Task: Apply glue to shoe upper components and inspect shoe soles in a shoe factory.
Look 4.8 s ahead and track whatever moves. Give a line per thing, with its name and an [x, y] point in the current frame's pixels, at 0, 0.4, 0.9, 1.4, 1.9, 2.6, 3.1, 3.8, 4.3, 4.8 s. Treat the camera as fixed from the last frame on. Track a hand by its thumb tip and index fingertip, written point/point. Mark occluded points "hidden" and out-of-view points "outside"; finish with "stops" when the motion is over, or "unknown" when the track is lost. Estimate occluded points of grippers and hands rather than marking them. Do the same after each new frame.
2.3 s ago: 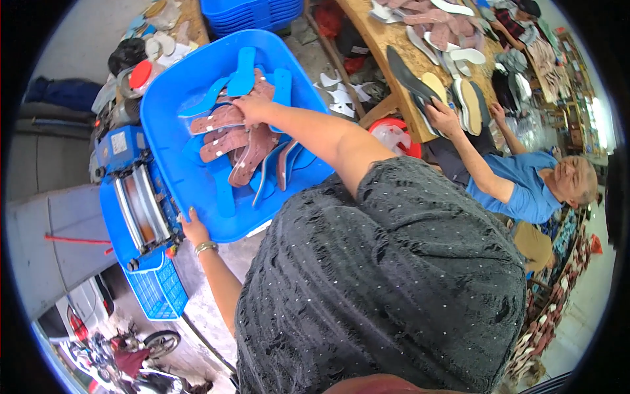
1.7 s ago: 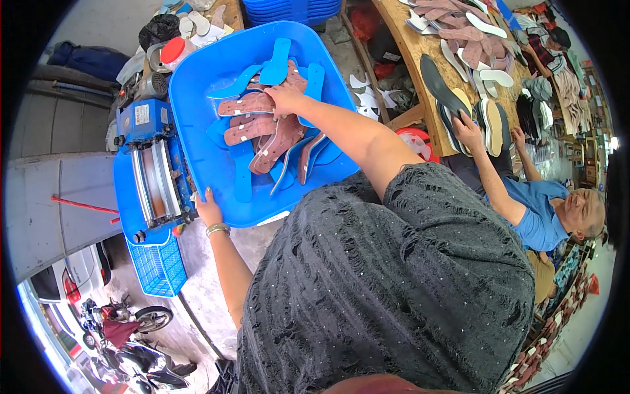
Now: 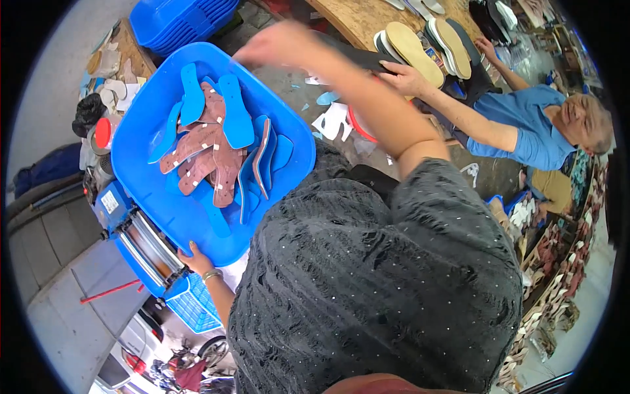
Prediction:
black sole with pink patterned face: [360, 59] [342, 52] [116, 258] [121, 305] [126, 322] [114, 332] [114, 338] outside outside outside
large blue plastic basin: [211, 152] [212, 148] [191, 178] stops
left hand: [190, 242]/[178, 248] [185, 230]/[164, 237] [149, 149]/[158, 130] [137, 180]/[143, 170] [132, 183]/[139, 165] [147, 180]/[154, 159] [155, 175]/[163, 159] [84, 179]/[100, 162] [92, 202]/[107, 185] [94, 204]/[111, 200]
right hand: [237, 63]/[247, 63] [348, 50]/[346, 46] [176, 101]/[168, 88] [151, 131]/[145, 131] [151, 147]/[148, 153] [139, 125]/[133, 118] [138, 137]/[135, 135] [121, 142]/[116, 152] [111, 172]/[111, 162] [107, 171]/[111, 163]

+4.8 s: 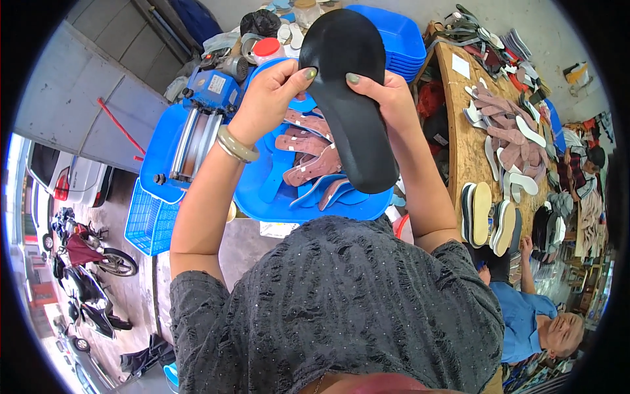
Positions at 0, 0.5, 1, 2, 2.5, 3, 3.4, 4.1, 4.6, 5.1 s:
black sole with pink patterned face: [348, 101] [359, 112] [372, 108] [344, 93] [335, 102] [329, 113] [327, 132] [349, 142] [353, 118] [357, 111]
left hand: [311, 72]/[309, 86] [333, 70]/[349, 80] [363, 73]/[336, 80] [329, 79]/[324, 79] [313, 83]/[315, 82] [300, 81]/[305, 76] [322, 96]/[318, 90] [342, 69]/[344, 74] [347, 91]/[345, 85] [318, 65]/[347, 86]
right hand: [351, 78]/[344, 78] [354, 88]/[337, 94] [358, 83]/[349, 100] [347, 78]/[327, 92] [336, 87]/[322, 88] [324, 101]/[314, 99] [321, 116]/[322, 100] [348, 87]/[344, 77] [352, 89]/[347, 88] [377, 77]/[360, 75]

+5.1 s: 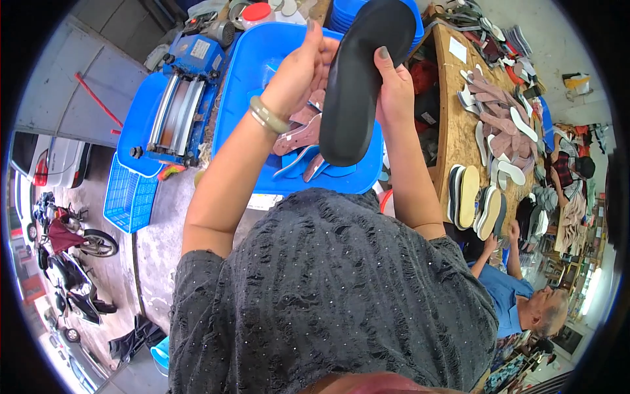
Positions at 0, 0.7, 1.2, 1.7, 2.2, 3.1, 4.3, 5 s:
black sole with pink patterned face: [358, 81] [360, 72] [349, 77] [356, 61] [345, 38] [345, 74] [306, 69] [269, 73]
left hand: [320, 27]/[350, 52] [356, 71]/[356, 80] [350, 71]/[350, 81] [353, 67]/[349, 73] [329, 56]/[321, 43] [335, 55]/[331, 58] [287, 52]/[297, 45] [246, 40]/[256, 34]
right hand: [385, 47]/[365, 43] [372, 48]/[350, 54] [366, 48]/[342, 57] [373, 35]/[350, 53] [357, 52]/[361, 36] [356, 51]/[348, 48] [328, 34]/[313, 46] [275, 28]/[275, 41]

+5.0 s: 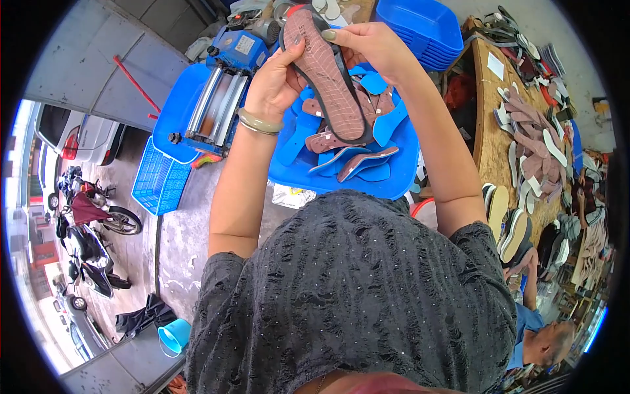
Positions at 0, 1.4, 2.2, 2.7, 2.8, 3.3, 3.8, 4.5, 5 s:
black sole with pink patterned face: [325, 75] [435, 107] [505, 208] [505, 219] [503, 218] [502, 224] hidden hidden hidden
large blue plastic basin: [340, 120] [340, 120] [343, 110] [344, 109] [343, 110] [344, 110] [347, 113] [347, 114] [329, 109]
left hand: [299, 40]/[308, 35] [392, 67]/[411, 89] [300, 177]/[304, 169] [298, 183]/[309, 174] [299, 184]/[308, 175] [298, 179]/[309, 174] [309, 187]/[312, 177] [316, 192]/[315, 179] [322, 186]/[318, 174]
right hand: [328, 32]/[328, 44] [429, 117]/[424, 106] [494, 217]/[501, 211] [495, 227]/[501, 224] [485, 223]/[493, 223] [434, 164]/[443, 159] [498, 206]/[502, 220] [490, 195]/[499, 201] [359, 120]/[363, 95]

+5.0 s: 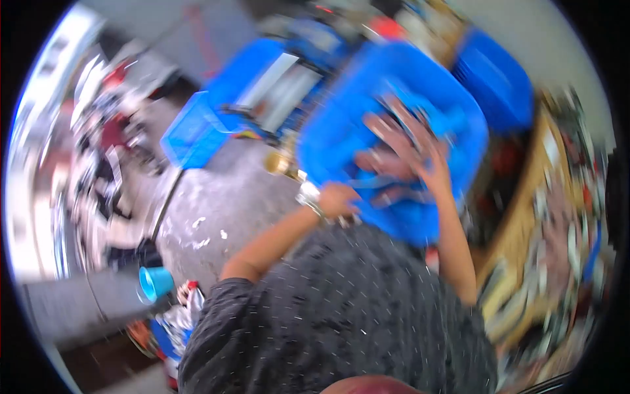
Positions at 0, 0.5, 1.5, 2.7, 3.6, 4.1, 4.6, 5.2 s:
pink and blue insole: [425, 143] [489, 168] [329, 92] [265, 86] [265, 86] hidden hidden hidden
pink and blue insole: hidden hidden hidden [432, 130] [311, 89] [255, 82] stops
pink and blue insole: hidden hidden hidden hidden hidden hidden [414, 126] [300, 97]
left hand: [357, 212]/[358, 199] [330, 134]/[317, 115] [334, 135]/[327, 128] [331, 136]/[325, 131] [334, 136]/[328, 130] [328, 136]/[321, 129] [331, 137]/[324, 131] [332, 141]/[326, 133]
right hand: [417, 166]/[430, 144] [489, 163]/[489, 155] [337, 95]/[340, 82] [435, 132]/[449, 126] [338, 89]/[338, 80] [315, 99]/[317, 85] [421, 155]/[429, 130] [313, 111]/[307, 89]

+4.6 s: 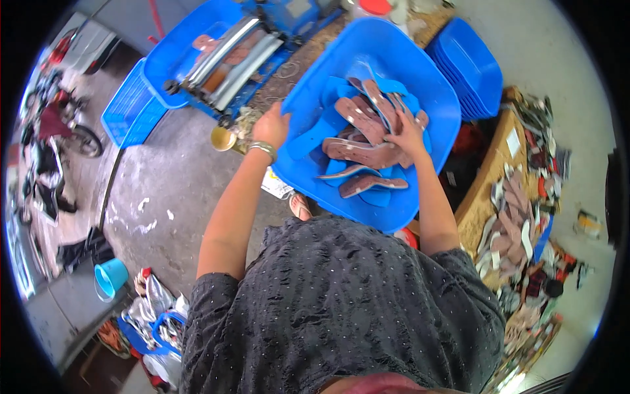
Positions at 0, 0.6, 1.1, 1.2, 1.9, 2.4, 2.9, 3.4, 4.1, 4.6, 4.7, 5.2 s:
large blue plastic basin: [366, 126] [360, 127] [351, 119] [355, 122] [367, 129] [364, 126] [367, 127] [366, 129] [369, 127] [365, 127] stops
pink and blue insole: [384, 106] [252, 68] [219, 67] [219, 67] [219, 67] [219, 67] hidden hidden hidden hidden hidden hidden
pink and blue insole: hidden hidden hidden hidden [333, 10] [269, 66] [198, 51] [198, 51] [198, 51] [198, 51] [198, 51] hidden
pink and blue insole: hidden hidden hidden hidden hidden hidden hidden [376, 101] [340, 34] [270, 75] [266, 76] [248, 69]
left hand: [289, 116]/[279, 108] [290, 120]/[282, 111] [275, 119]/[267, 114] [282, 122]/[273, 119] [295, 117]/[291, 112] [297, 119]/[289, 110] [288, 121]/[277, 110] [298, 120]/[291, 116] [298, 118]/[292, 112] stops
right hand: [387, 137]/[398, 111] [267, 85]/[262, 59] [280, 46]/[290, 21] [327, 45]/[346, 31] [366, 33]/[360, 13] [280, 68]/[276, 56] [291, 80]/[296, 61] [380, 119]/[383, 98] [362, 67]/[363, 44] [281, 85]/[273, 64] [279, 88]/[272, 68] [260, 88]/[256, 64]

